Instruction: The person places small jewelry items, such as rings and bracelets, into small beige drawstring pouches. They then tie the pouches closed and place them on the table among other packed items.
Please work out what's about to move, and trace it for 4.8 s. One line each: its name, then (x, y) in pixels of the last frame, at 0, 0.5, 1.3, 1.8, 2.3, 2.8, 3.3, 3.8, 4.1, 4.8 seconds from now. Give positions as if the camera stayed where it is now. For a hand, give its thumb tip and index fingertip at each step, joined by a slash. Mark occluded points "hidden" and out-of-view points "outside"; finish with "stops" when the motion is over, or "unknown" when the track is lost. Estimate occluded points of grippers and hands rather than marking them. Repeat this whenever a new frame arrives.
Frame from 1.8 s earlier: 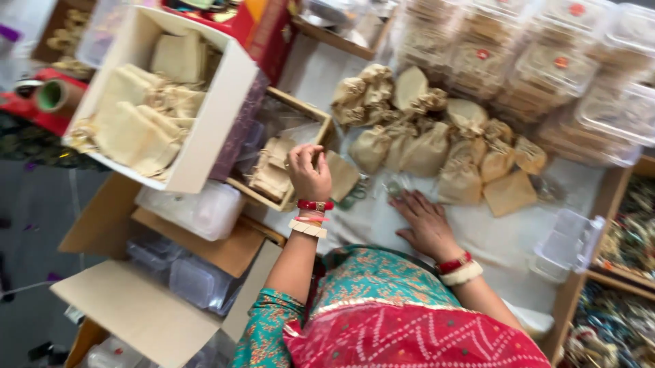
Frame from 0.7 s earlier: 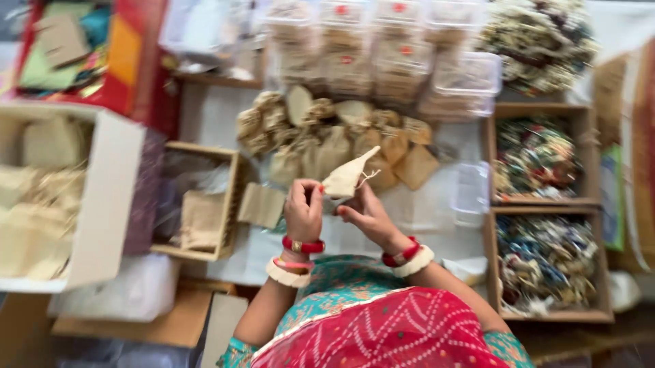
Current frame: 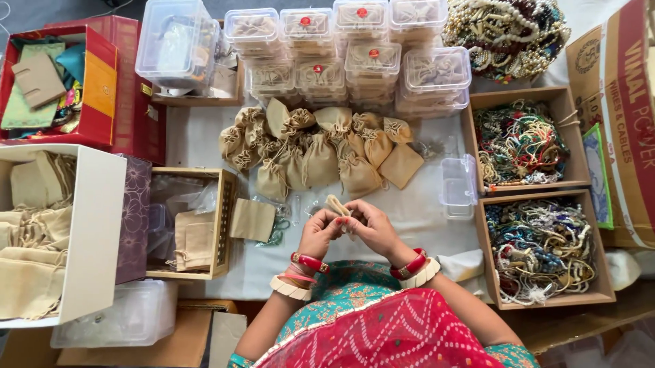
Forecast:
beige drawstring pouch: (339, 208) (345, 209) (292, 221) (306, 220) (323, 222) (345, 218) (334, 216) (356, 223) (349, 229) (364, 230)
small clear packet with greenish jewelry: (312, 209) (315, 209) (321, 209) (343, 196) (332, 220) hidden hidden hidden hidden hidden
left hand: (340, 218)/(341, 223) (356, 231)/(327, 195) (302, 222)/(283, 207) (314, 222)/(297, 206) (323, 229)/(322, 207) (347, 227)/(343, 202) (348, 224)/(324, 193) (347, 221)/(345, 202) (344, 215)/(343, 214) (340, 208)/(340, 208)
right hand: (345, 218)/(342, 211) (360, 209)/(355, 205) (321, 206)/(321, 190) (339, 205)/(346, 197) (348, 229)/(335, 223) (353, 214)/(348, 203) (371, 202)/(375, 191) (366, 212)/(364, 208) (356, 235)/(362, 226) (382, 214)/(384, 217)

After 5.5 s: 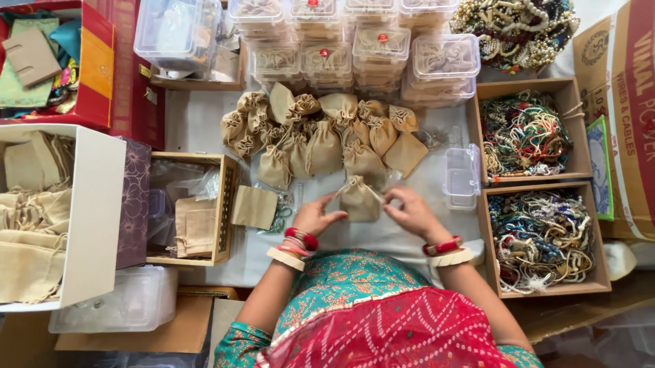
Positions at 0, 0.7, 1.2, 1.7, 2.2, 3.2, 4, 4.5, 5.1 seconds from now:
beige drawstring pouch: (359, 199) (394, 163) (409, 144) stops
beige drawstring pouch: (195, 227) (195, 227) (195, 227) (201, 215) (195, 212) (349, 193) (355, 184) (324, 203) (316, 197)
small clear packet with green ring: hidden (369, 185) (377, 184) (379, 195) (373, 195) hidden hidden (370, 185) (357, 182)
left hand: (345, 213)/(338, 193) (314, 202)/(307, 194) (272, 200)/(267, 195) (194, 223)/(173, 217) (198, 219)/(193, 218) (349, 198)/(339, 195) (338, 199)/(329, 183) (304, 183)/(318, 184) (298, 174)/(310, 176)
right hand: (385, 207)/(386, 202) (402, 158)/(394, 143) (377, 189)/(382, 168) (382, 199)/(386, 180) (378, 199)/(383, 188) (364, 194)/(367, 191) (367, 197)/(367, 188) (379, 193)/(379, 179) (360, 193)/(363, 169)

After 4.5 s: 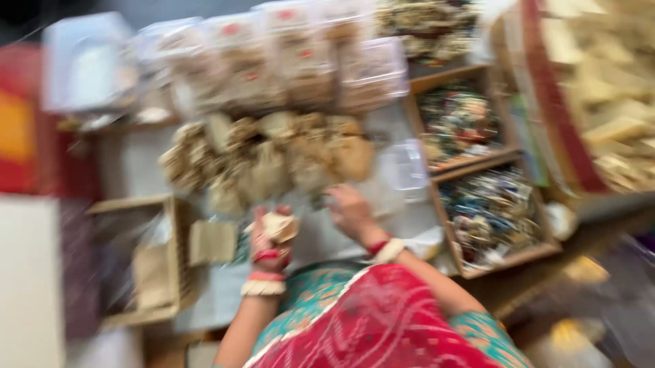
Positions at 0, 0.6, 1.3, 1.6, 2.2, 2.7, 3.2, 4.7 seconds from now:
beige drawstring pouch: (279, 226) (274, 221) (267, 214) (276, 212) (282, 212) (285, 216) (295, 211) (315, 216)
small clear packet with green ring: (318, 200) (307, 200) (301, 212) (307, 201) hidden hidden hidden hidden
left hand: (255, 211)/(269, 208) (247, 203)/(260, 202) (244, 201)/(259, 194) (251, 198)/(260, 195) (264, 194)/(278, 194) (265, 196)/(281, 196) (274, 198)/(301, 196) (296, 199)/(308, 194)
right hand: (329, 206)/(325, 193) (312, 209)/(311, 186) (295, 218)/(293, 204) (319, 204)/(314, 200) (296, 223)/(296, 214) (304, 233)/(292, 208) (308, 226)/(303, 220) (328, 209)/(325, 204)

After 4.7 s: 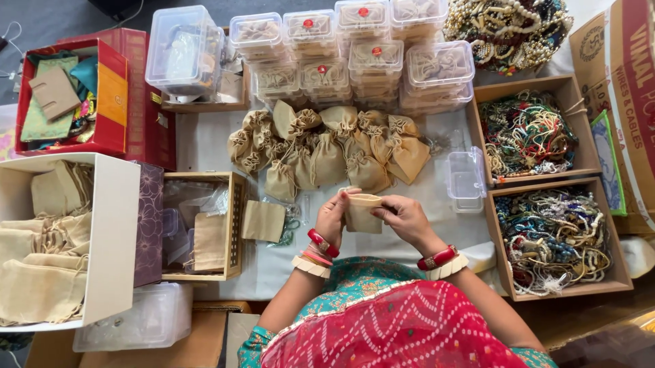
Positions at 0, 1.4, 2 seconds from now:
beige drawstring pouch: (363, 213) (386, 174) (386, 174)
beige drawstring pouch: (263, 222) (246, 211) (336, 209)
left hand: (345, 195)/(357, 192) (265, 222)/(252, 216) (318, 204)/(323, 195)
right hand: (375, 209)/(373, 203) (359, 208)/(358, 199) (362, 209)/(358, 203)

